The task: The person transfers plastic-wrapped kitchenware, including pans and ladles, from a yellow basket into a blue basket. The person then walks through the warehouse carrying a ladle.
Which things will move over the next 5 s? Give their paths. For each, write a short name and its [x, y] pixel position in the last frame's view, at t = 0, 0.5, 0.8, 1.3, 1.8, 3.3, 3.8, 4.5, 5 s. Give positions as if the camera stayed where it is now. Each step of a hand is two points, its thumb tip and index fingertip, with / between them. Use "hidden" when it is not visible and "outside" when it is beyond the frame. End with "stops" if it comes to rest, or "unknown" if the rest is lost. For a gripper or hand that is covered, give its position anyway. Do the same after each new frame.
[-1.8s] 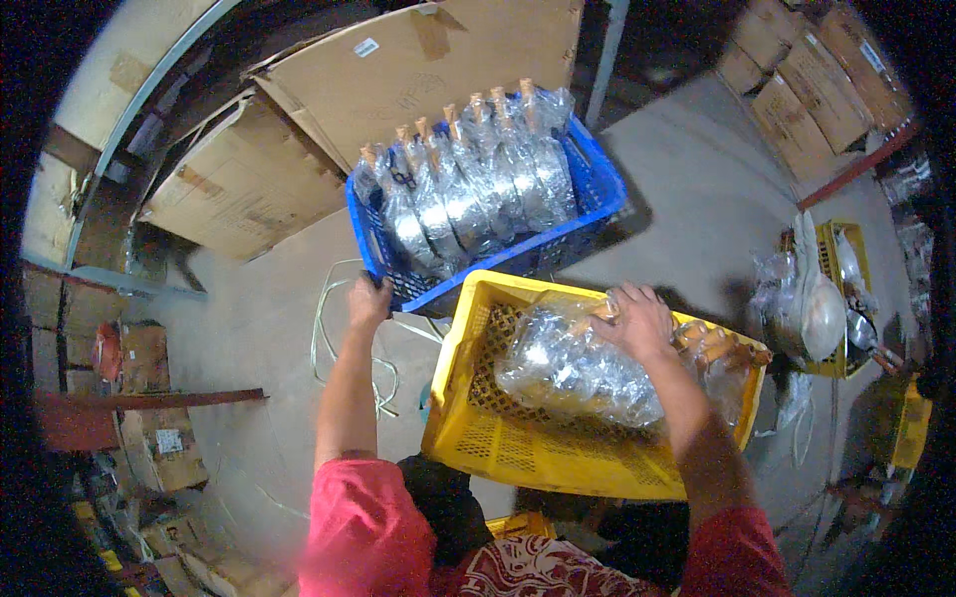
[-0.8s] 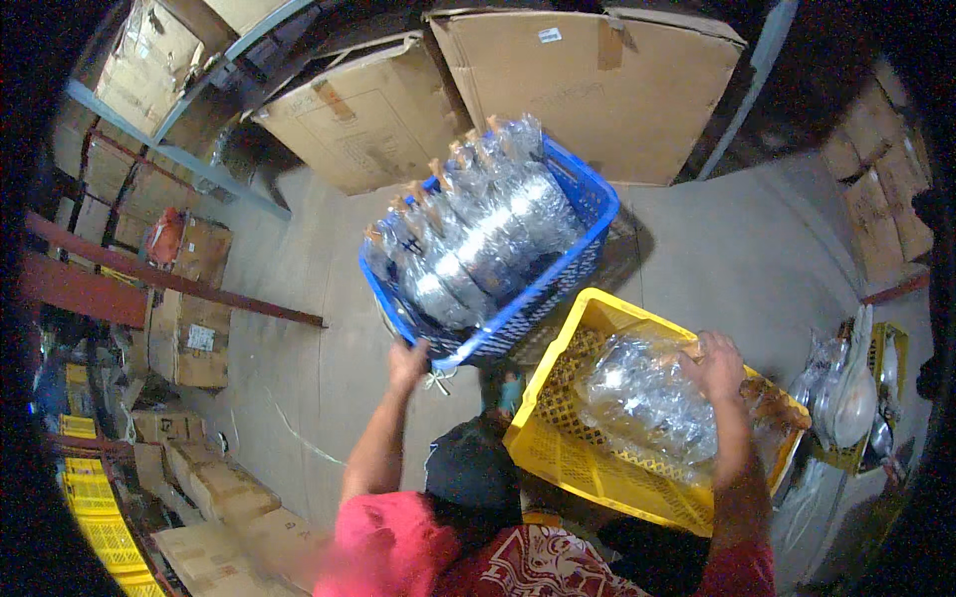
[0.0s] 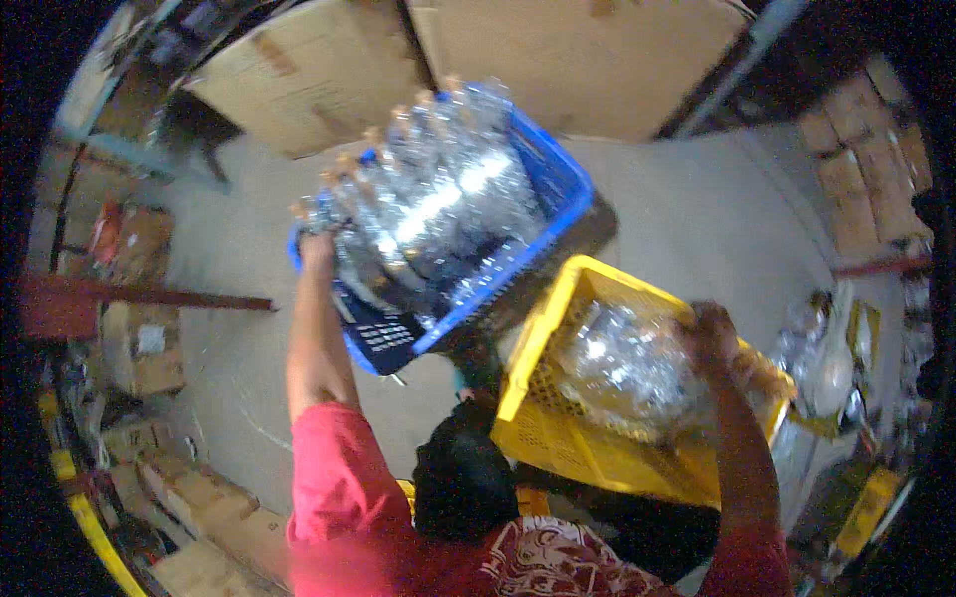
plastic-wrapped pan with wooden handle: [366, 272] [365, 291] [393, 277] [370, 256] [641, 367] [589, 346] [598, 348] [619, 357] [619, 357]
plastic-wrapped pan with wooden handle: [396, 246] [396, 246] [396, 246] [396, 246] [396, 246] [396, 246] [396, 246] [373, 274] [380, 283]
left hand: [338, 227]/[323, 227] [324, 256]/[314, 251] [377, 250]/[360, 222] [367, 154]/[340, 130] [720, 361]/[744, 264] [589, 360]/[556, 335] [597, 367]/[564, 337] [374, 240]/[363, 238] [357, 254]/[340, 246]
right hand: [678, 322]/[691, 310] [673, 332]/[694, 313] [673, 331]/[693, 314] [670, 332]/[691, 312] [671, 334]/[683, 317] [656, 350]/[682, 307] [640, 331]/[668, 307] [653, 323]/[670, 307] [655, 325]/[672, 310]

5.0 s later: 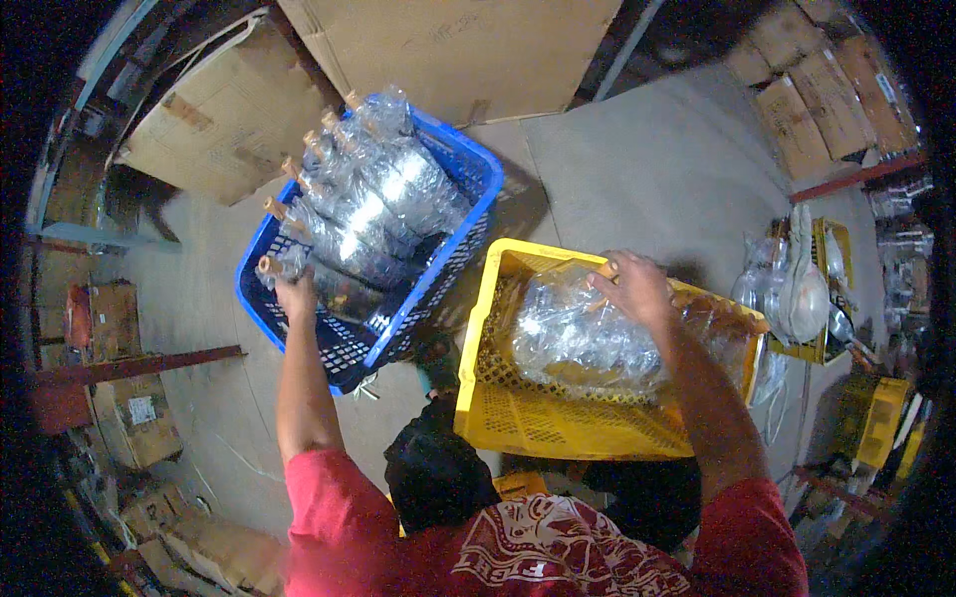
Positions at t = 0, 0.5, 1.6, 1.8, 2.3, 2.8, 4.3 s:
plastic-wrapped pan with wooden handle: [332, 291] [291, 309] [572, 327] [571, 330] [551, 325] [558, 326] [519, 317]
left hand: [310, 267]/[294, 264] [237, 339]/[199, 305] [574, 370]/[600, 348] [573, 360]/[600, 335] [571, 358]/[582, 320] [542, 343]/[543, 311] [515, 304]/[497, 275]
right hand: [594, 279]/[611, 261] [589, 278]/[604, 258] [587, 280]/[601, 259] [591, 275]/[601, 257] [682, 330]/[659, 293] [589, 272]/[598, 223] [636, 281]/[636, 272]

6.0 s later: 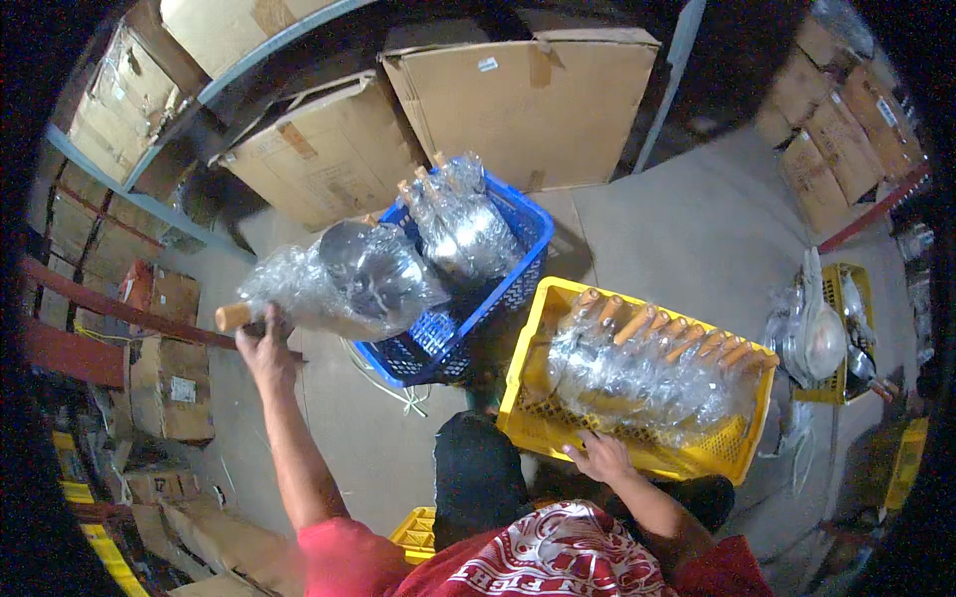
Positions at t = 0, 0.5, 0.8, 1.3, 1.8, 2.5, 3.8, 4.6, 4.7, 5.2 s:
plastic-wrapped pan with wooden handle: [358, 281] [674, 357] [723, 382] [784, 418] [740, 437] [724, 430] [739, 433] stops
plastic-wrapped pan with wooden handle: [450, 271] [450, 271] [450, 271] [450, 271] [450, 271] [450, 271] [426, 281] [396, 294] [443, 278] [681, 353]
left hand: [275, 308]/[266, 301] [440, 330]/[454, 269] [546, 316]/[561, 283] [649, 397]/[645, 370] [707, 472]/[708, 451] [664, 460]/[653, 437] [414, 247]/[393, 251] [325, 331]/[311, 317] [330, 329]/[310, 306] [466, 410]/[564, 347]
right hand: [567, 450]/[585, 433] [755, 380]/[709, 344] [774, 416]/[750, 378] [823, 435]/[834, 405] [770, 443]/[782, 408] [754, 431]/[762, 406] [794, 469]/[814, 451] [714, 404]/[719, 376] [679, 371]/[666, 338] [741, 346]/[709, 323]

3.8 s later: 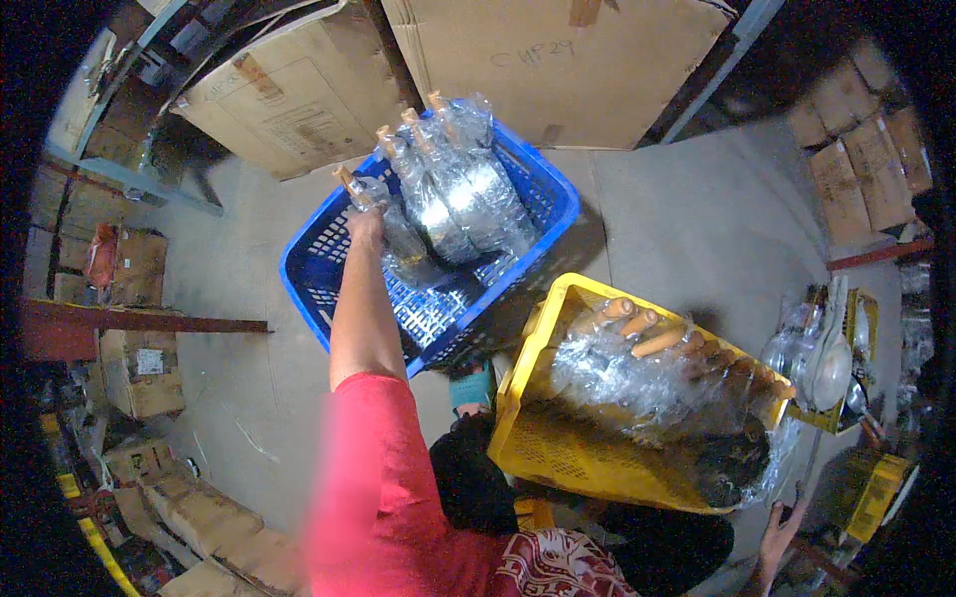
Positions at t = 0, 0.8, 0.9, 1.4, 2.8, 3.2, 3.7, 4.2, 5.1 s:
plastic-wrapped pan with wooden handle: [400, 242] [351, 279] [413, 274] [747, 460] [722, 455] [714, 458] [711, 459] [717, 456] [726, 457]
left hand: [387, 201]/[363, 204] [259, 333]/[244, 310] [251, 353]/[230, 311] outside/[633, 552] [661, 473]/[663, 446] [668, 485]/[669, 461] [678, 473]/[678, 448] [678, 459]/[677, 438] [418, 171]/[396, 163]
right hand: [782, 505]/[804, 490] [730, 447]/[738, 411] [709, 421]/[695, 365] [786, 407]/[754, 366] [733, 466]/[762, 436] [720, 477]/[743, 448] [740, 473]/[760, 446] [742, 461]/[767, 437] [560, 501]/[574, 477]

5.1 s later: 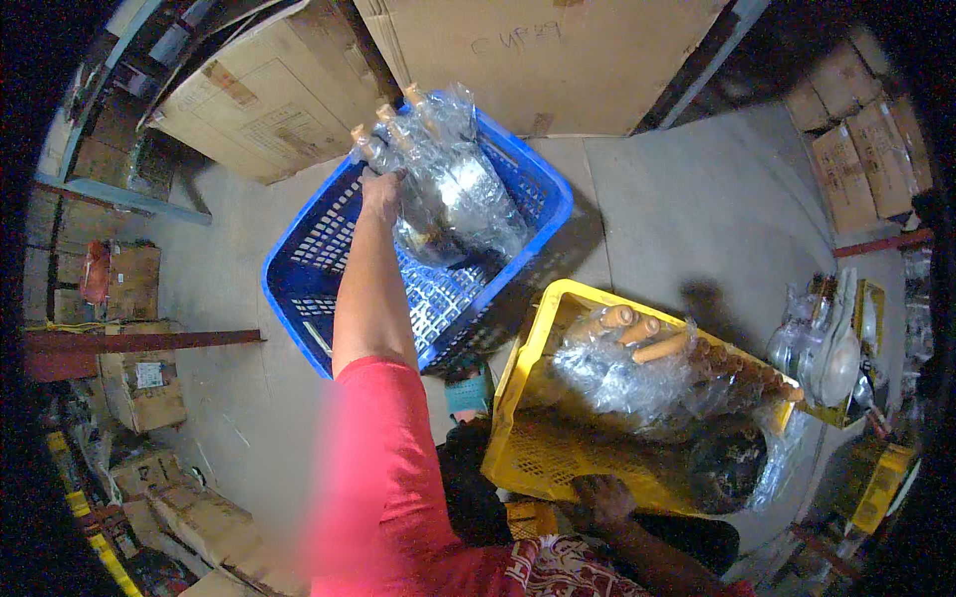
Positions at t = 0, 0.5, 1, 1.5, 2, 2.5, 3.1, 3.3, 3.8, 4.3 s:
plastic-wrapped pan with wooden handle: [414, 216] [411, 270] [322, 298] [666, 433] [729, 449] [714, 463] [709, 459] [724, 456] stops
plastic-wrapped pan with wooden handle: [456, 197] [456, 197] [456, 197] [456, 197] [456, 197] [456, 197] [456, 197] [456, 197] [433, 240] [379, 291]
left hand: [404, 171]/[381, 163] [383, 244]/[374, 231] [283, 264]/[267, 245] [384, 562]/[344, 391] [662, 418]/[672, 419] [681, 438]/[689, 454] [680, 468]/[671, 457] [655, 395]/[643, 377] [377, 189]/[358, 185] [340, 252]/[325, 234]
right hand: [563, 510]/[577, 485] [561, 500]/[577, 477] [573, 485]/[586, 463] [801, 447]/[760, 400] [777, 499]/[820, 451] [720, 497]/[751, 452] [731, 474]/[762, 441] [700, 487]/[726, 447] [565, 499]/[580, 474] [565, 494]/[583, 478]

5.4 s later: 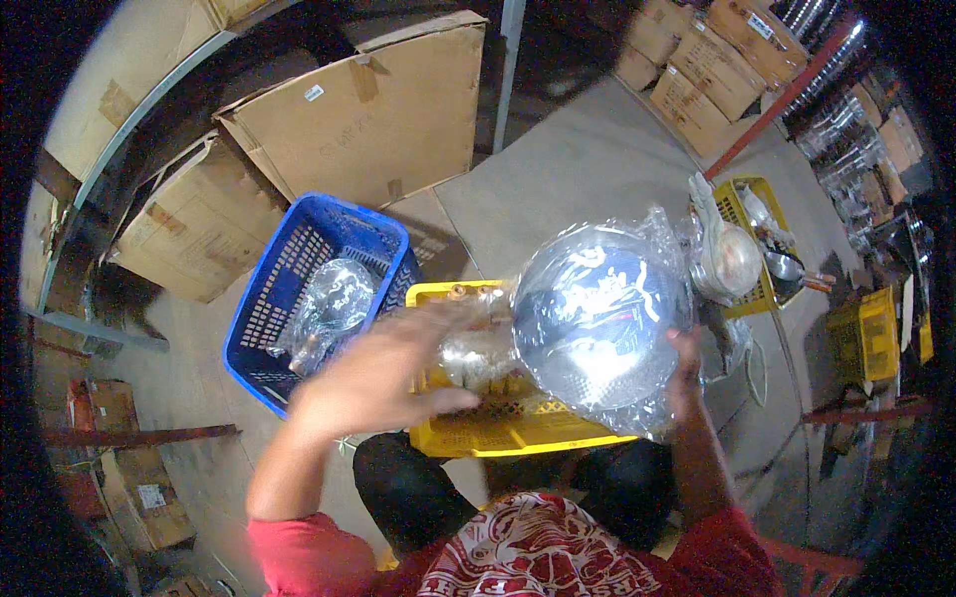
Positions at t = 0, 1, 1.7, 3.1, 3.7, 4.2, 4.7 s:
plastic-wrapped pan with wooden handle: [595, 321] [655, 329] [639, 348] [634, 383] [640, 384] [626, 382] [626, 382]
left hand: [453, 399]/[446, 302] [545, 382]/[560, 350] [555, 383]/[558, 359] [588, 354]/[583, 370] [607, 375]/[617, 391] [404, 291]/[410, 287] [313, 355]/[306, 346]
right hand: [671, 329]/[652, 304] [739, 344]/[729, 331] [718, 341]/[710, 328] [681, 348]/[692, 340] [688, 344]/[684, 343] [711, 350]/[705, 351] [725, 359]/[731, 354]

